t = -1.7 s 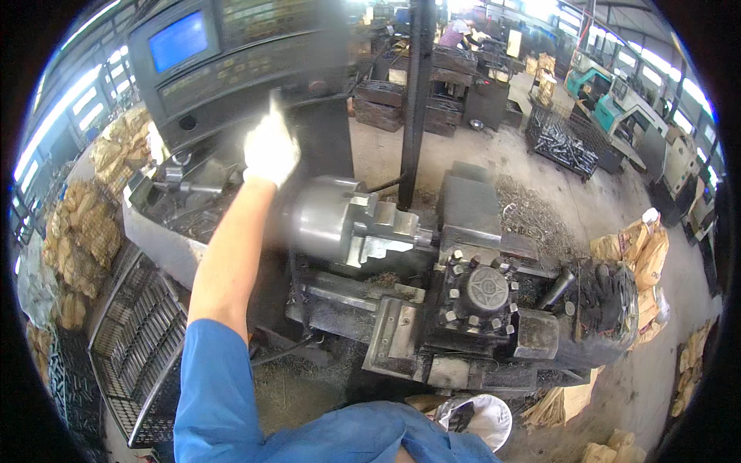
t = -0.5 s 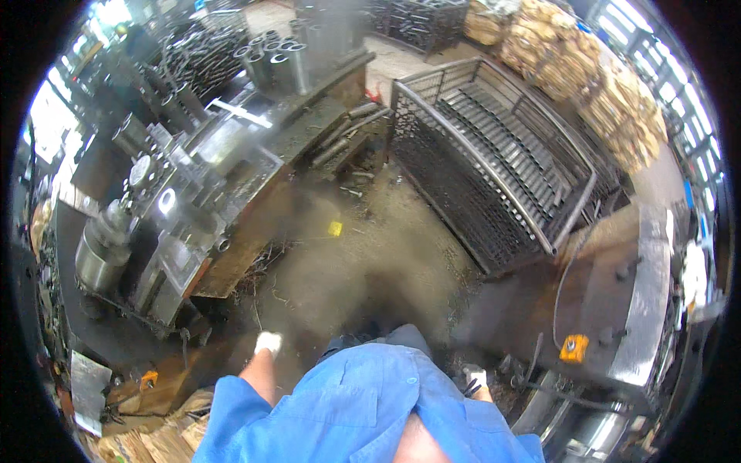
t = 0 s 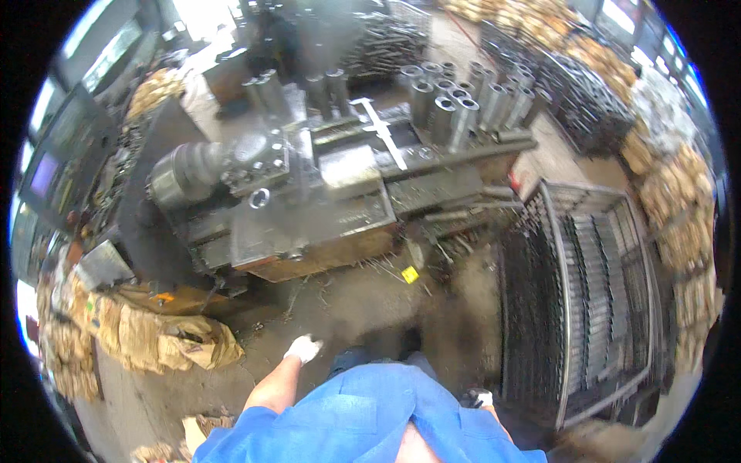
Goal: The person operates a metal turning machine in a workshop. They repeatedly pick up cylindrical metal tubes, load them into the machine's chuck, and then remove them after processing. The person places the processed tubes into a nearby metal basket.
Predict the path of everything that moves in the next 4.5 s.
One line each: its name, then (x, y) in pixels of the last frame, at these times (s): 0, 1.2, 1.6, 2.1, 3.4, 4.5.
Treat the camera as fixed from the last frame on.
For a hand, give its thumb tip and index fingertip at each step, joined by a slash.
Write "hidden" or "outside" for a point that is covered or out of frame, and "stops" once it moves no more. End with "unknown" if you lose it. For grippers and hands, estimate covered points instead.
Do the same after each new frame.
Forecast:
hollow steel tube: hidden (254, 150) (254, 150) (246, 158) (270, 161) (251, 137)
hollow steel tube: (262, 205) (262, 205) (262, 205) (262, 205) (262, 205) (234, 126)
left hand: (324, 342)/(314, 336) (178, 316)/(182, 316) (217, 319)/(222, 323) (276, 369)/(279, 372) (236, 175)/(232, 157) (191, 185)/(170, 163)
right hand: (466, 396)/(466, 398) (419, 161)/(418, 157) (297, 117)/(296, 115) (235, 163)/(247, 143) (280, 161)/(282, 159) (267, 117)/(261, 105)

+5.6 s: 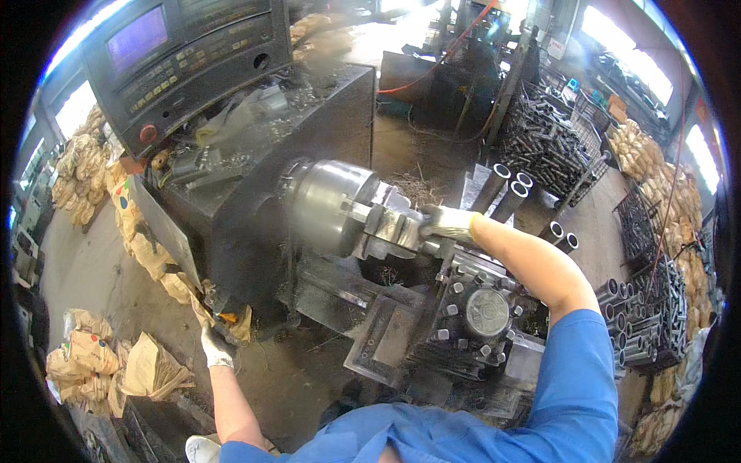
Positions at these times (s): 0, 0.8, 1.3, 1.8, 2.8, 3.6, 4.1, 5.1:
hollow steel tube: hidden (537, 253) (584, 359) (478, 422) outside outside hidden hidden
left hand: (203, 319)/(216, 325) (195, 285)/(178, 270) (184, 126)/(173, 101) (356, 416)/(350, 390) outside outside outside outside
right hand: (414, 237)/(415, 225) (525, 269)/(535, 251) (571, 367)/(594, 347) (459, 442)/(475, 417) outside unknown

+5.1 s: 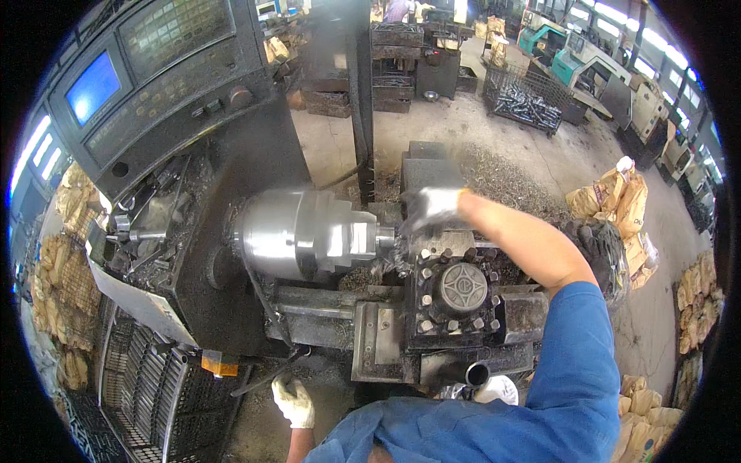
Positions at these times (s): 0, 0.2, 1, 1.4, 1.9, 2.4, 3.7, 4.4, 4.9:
hollow steel tube: (465, 376) (465, 376) (465, 376) (465, 376) (465, 376) (465, 376) (419, 204) (408, 232) (392, 233)
hollow steel tube: (386, 237) (386, 237) (386, 237) (386, 237) (393, 232) (447, 216) hidden hidden hidden
left hand: (294, 382)/(287, 376) (307, 372)/(300, 367) (344, 328)/(343, 317) (325, 348)/(321, 339) (384, 249)/(386, 223) (394, 239)/(394, 221) (257, 365)/(258, 361) (212, 382)/(224, 373) (222, 371)/(227, 365)
right hand: (405, 228)/(400, 212) (409, 246)/(404, 224) (408, 240)/(401, 244) (538, 156)/(542, 158) (401, 252)/(407, 243) (474, 237)/(474, 216) (468, 221)/(463, 202) (428, 247)/(431, 235) (417, 224)/(404, 196)

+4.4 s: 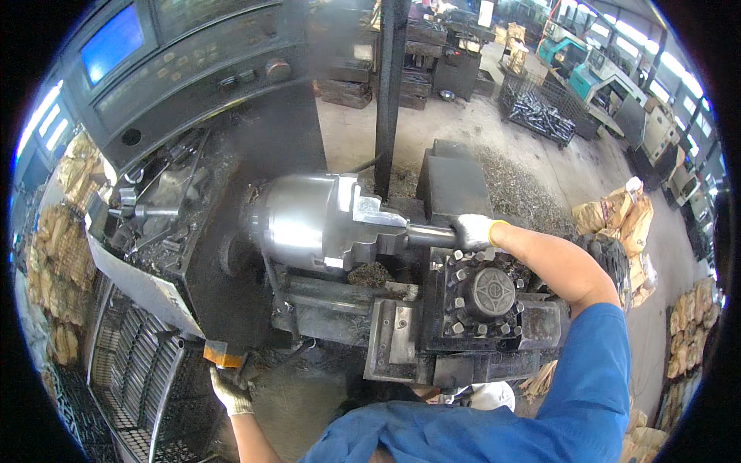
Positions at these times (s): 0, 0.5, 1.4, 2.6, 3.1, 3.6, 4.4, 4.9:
steel plug gauge: hidden hidden (568, 286) outside hidden hidden hidden hidden
left hand: (208, 368)/(221, 359) (221, 358)/(226, 351) (264, 128)/(239, 87) outside outside unknown
right hand: (451, 253)/(454, 242) (446, 230)/(435, 199) (573, 282)/(572, 285) outside unknown

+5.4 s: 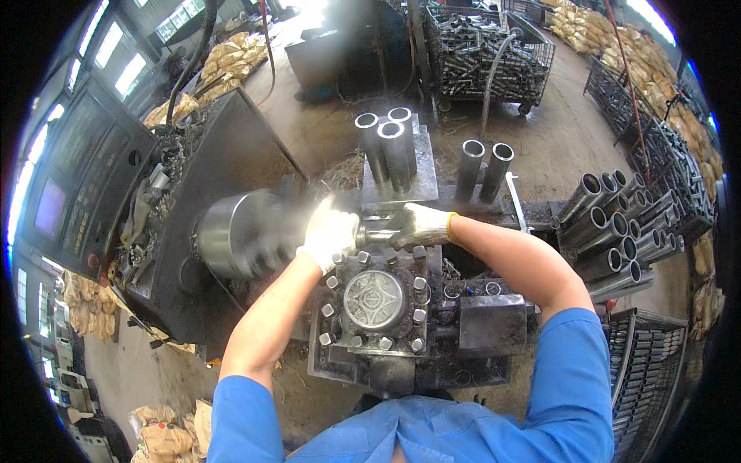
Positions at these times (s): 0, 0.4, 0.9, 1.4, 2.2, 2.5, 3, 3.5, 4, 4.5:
hollow steel tube: hidden hidden hidden (339, 231) (385, 245) (385, 245) (385, 245) (385, 245) (385, 245) (438, 189)
hollow steel tube: (395, 156) (395, 156) (395, 156) (395, 156) (404, 161) (430, 186) (370, 231) (370, 227) (331, 220) (344, 227)
steel plug gauge: (382, 229) (513, 247) hidden hidden hidden hidden hidden hidden hidden hidden
left hand: (354, 231)/(348, 233) (339, 234)/(332, 232) (329, 247)/(324, 213) (330, 248)/(328, 218) (256, 247)/(230, 205) (250, 236)/(251, 197) (228, 361)/(242, 366) (212, 365)/(221, 369) (214, 360)/(220, 365) (154, 335)/(139, 329)
right hand: (390, 248)/(388, 240) (519, 252)/(528, 244) (539, 275)/(544, 268) (373, 247)/(374, 238) (389, 145)/(419, 126) (468, 199)/(475, 183) (406, 248)/(404, 228) (406, 238)/(400, 218) (336, 238)/(323, 205) (449, 202)/(455, 176)

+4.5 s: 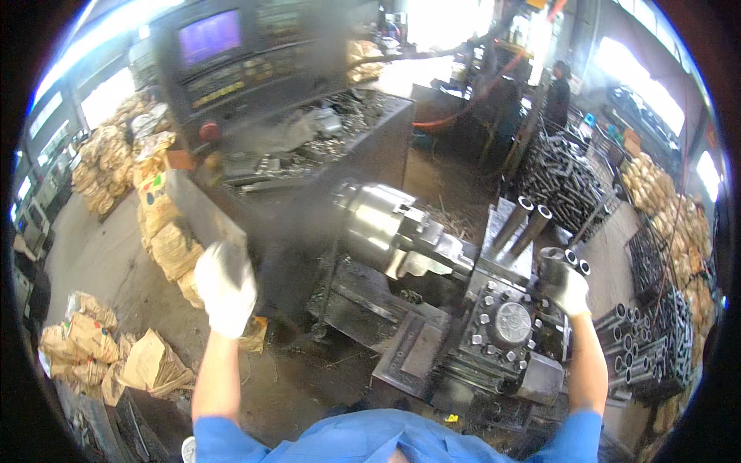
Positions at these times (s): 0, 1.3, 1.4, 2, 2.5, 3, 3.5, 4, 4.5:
hollow steel tube: (552, 271) (273, 457) outside hidden hidden hidden hidden hidden hidden
steel plug gauge: hidden hidden (583, 329) outside hidden hidden hidden hidden hidden
left hand: (237, 257)/(225, 239) outside/(274, 462) outside unknown
right hand: (543, 283)/(553, 268) (594, 341)/(602, 336) (576, 328)/(583, 316) outside outside unknown

